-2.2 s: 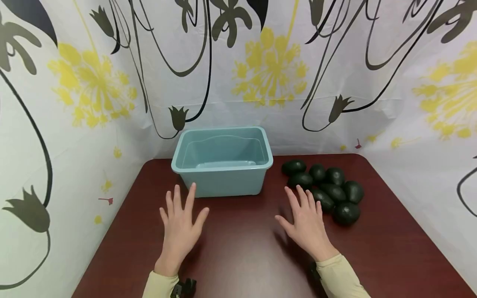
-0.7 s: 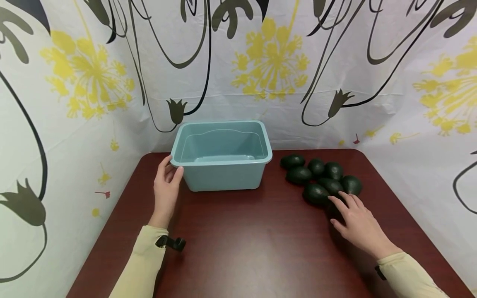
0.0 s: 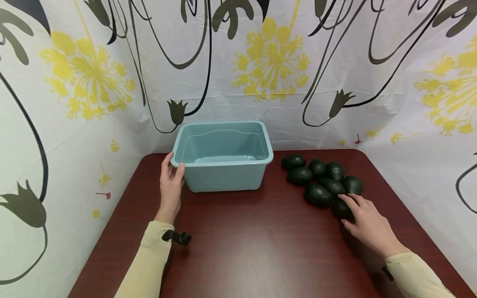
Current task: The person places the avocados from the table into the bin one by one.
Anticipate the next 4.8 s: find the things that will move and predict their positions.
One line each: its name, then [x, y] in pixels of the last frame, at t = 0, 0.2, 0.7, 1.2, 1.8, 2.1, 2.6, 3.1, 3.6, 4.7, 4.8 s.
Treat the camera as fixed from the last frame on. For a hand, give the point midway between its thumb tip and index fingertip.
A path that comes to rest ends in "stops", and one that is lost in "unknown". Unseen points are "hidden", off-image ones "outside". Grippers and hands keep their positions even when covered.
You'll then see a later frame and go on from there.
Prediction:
dark green avocado: [344, 209] [344, 209] [344, 210] [345, 210] [344, 206] [344, 199] [337, 188] [331, 181] [323, 176] [299, 159] [297, 157]
right hand: [346, 208] [346, 208] [346, 209] [347, 209] [345, 203] [345, 196] [338, 188] [333, 180] [324, 175] [301, 157] [299, 155]

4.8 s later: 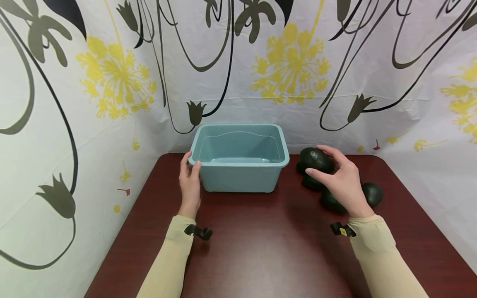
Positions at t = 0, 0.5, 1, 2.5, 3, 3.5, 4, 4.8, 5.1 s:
dark green avocado: [316, 161] [303, 153] [293, 147] [266, 135] [256, 134] [249, 140] [248, 151] [241, 159] [241, 159]
right hand: [318, 158] [307, 150] [296, 144] [267, 134] [255, 134] [249, 141] [249, 151] [251, 151] [253, 150]

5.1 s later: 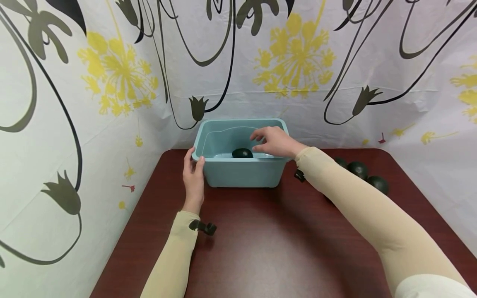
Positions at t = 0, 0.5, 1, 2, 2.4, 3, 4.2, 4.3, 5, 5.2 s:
right hand: [256, 145] [262, 144] [266, 149] [298, 155] [311, 158] [327, 165] [341, 188] [341, 189] [340, 197] [338, 198]

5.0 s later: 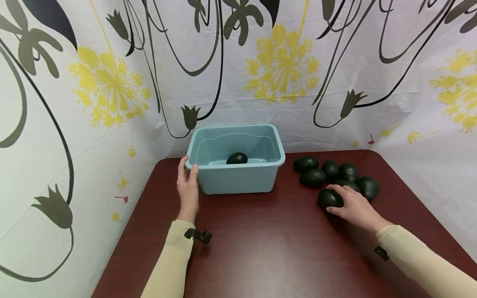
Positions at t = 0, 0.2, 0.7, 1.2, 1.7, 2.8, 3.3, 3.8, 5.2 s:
dark green avocado: [331, 200] [330, 202] [330, 201] [333, 201] [335, 197] [336, 189] [335, 183] [332, 179] [315, 160]
right hand: [331, 198] [330, 199] [331, 200] [332, 200] [333, 196] [334, 186] [333, 181] [330, 177] [313, 158]

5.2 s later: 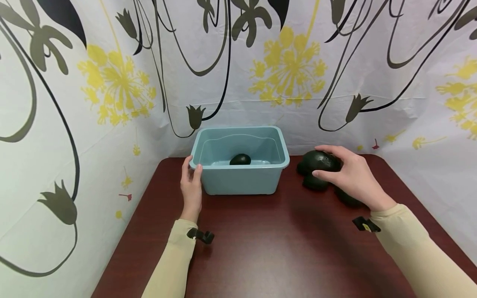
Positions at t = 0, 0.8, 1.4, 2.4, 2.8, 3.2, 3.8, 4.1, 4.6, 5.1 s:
dark green avocado: [321, 163] [306, 146] [292, 135] [266, 130] [258, 143] [257, 151] [256, 155] [258, 158] hidden hidden
right hand: [319, 161] [304, 143] [290, 133] [264, 132] [258, 144] [257, 152] [256, 156] [257, 158] [259, 151] [265, 145]

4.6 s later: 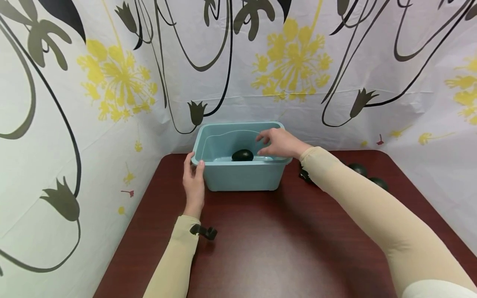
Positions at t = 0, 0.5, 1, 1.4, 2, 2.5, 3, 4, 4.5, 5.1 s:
right hand: [261, 148] [267, 142] [278, 142] [289, 140] [308, 139] [320, 145] [326, 153] [327, 168] [325, 171] [324, 174]

